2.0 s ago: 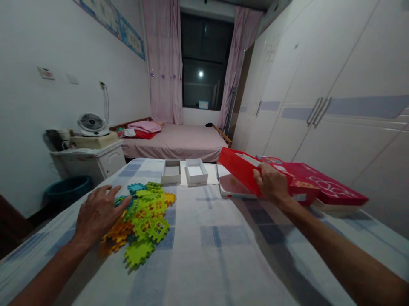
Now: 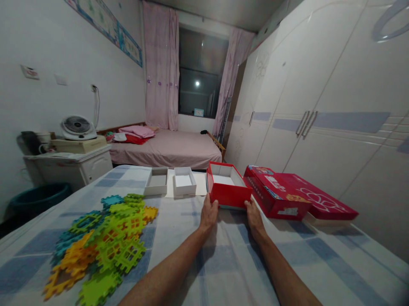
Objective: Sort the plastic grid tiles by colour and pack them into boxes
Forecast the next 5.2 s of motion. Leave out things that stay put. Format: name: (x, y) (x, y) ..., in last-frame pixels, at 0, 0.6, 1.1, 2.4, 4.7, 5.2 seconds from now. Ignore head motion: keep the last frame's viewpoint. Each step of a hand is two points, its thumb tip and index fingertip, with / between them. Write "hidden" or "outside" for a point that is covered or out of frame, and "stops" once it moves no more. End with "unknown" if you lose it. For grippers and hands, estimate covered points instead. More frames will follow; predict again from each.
red printed shoebox with hinged lid: (276, 193) (276, 193) (279, 191) (315, 259) (340, 279) hidden
bunch of purple grid tiles: hidden hidden hidden hidden (296, 254) outside
right hand: (246, 200)/(245, 193) (246, 201)/(247, 189) (273, 201)/(275, 199) (307, 272)/(297, 259) outside unknown

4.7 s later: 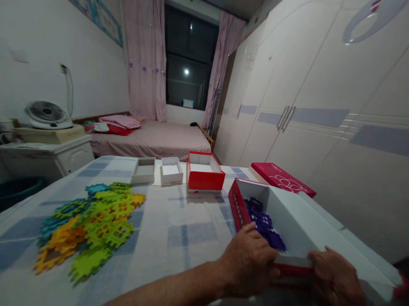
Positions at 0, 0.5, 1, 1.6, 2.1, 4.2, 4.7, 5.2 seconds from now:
red printed shoebox with hinged lid: (281, 229) (269, 230) (203, 226) (51, 218) (50, 214) (91, 203) (224, 193) (285, 189)
bunch of purple grid tiles: (262, 223) (265, 250) (199, 238) (87, 217) (75, 222) (109, 235) stops
left hand: (279, 276)/(274, 266) (218, 239)/(220, 219) (117, 210)/(131, 197) (97, 224)/(102, 203) (105, 220)/(102, 202) (152, 188)/(155, 189) (101, 178)/(109, 173) (169, 213)/(177, 199)

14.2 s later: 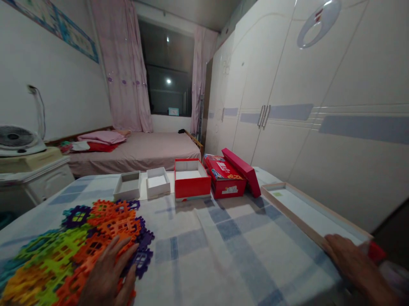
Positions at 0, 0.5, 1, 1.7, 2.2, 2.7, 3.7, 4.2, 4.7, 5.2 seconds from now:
pile of mixed-colour grid tiles: (80, 251) (80, 251) (95, 256) (108, 250) (117, 254) (122, 254) (127, 256) (135, 255) (134, 258) (128, 265)
bunch of purple grid tiles: (142, 242) (142, 242) (142, 242) (148, 260) hidden hidden hidden hidden hidden hidden
bunch of orange grid tiles: (105, 234) (105, 234) (105, 234) (109, 254) (130, 273) (132, 273) (126, 283) (133, 284) (135, 286) (131, 298)
left hand: (131, 268)/(136, 248) (131, 269)/(139, 249) (27, 262)/(26, 246) (86, 230)/(81, 221) (152, 228)/(156, 216) (82, 202)/(80, 206) (141, 216)/(150, 206) (145, 194)/(147, 197) (152, 198)/(146, 205) (172, 212)/(173, 204)

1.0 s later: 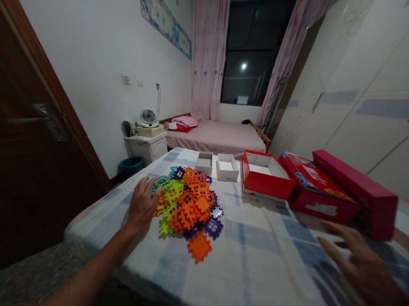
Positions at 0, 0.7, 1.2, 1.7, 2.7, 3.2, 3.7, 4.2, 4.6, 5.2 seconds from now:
pile of mixed-colour grid tiles: (185, 204) (193, 205) (196, 211) (198, 212) (202, 216) (205, 218) (204, 220) (202, 222) (204, 217) (208, 214)
bunch of orange grid tiles: (195, 204) (201, 209) (215, 232) (212, 232) (212, 237) (212, 240) (212, 242) (215, 250) (221, 256) (225, 239)
left hand: (161, 189)/(160, 180) (186, 184)/(182, 177) (226, 206)/(230, 197) (181, 165)/(179, 167) (219, 191)/(226, 186) (219, 174)/(218, 177) (224, 180)/(216, 183) (248, 200)/(247, 194) (201, 285)/(225, 230) (184, 205)/(181, 189)

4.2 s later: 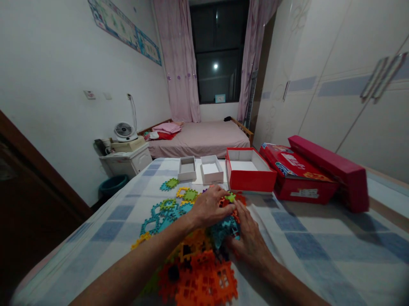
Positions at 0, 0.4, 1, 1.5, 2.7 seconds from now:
pile of mixed-colour grid tiles: (192, 238) (192, 233) (197, 228) (198, 232) (208, 234)
bunch of orange grid tiles: (201, 276) (207, 282) (213, 255) (216, 260) (230, 284)
left hand: (233, 204)/(232, 196) outside/(211, 246) (165, 226)/(161, 206) (176, 211)/(174, 203) (204, 280)/(200, 228)
right hand: (230, 233)/(233, 203) (237, 223)/(234, 203) (225, 232)/(228, 208) (225, 229)/(229, 206) (232, 224)/(236, 205)

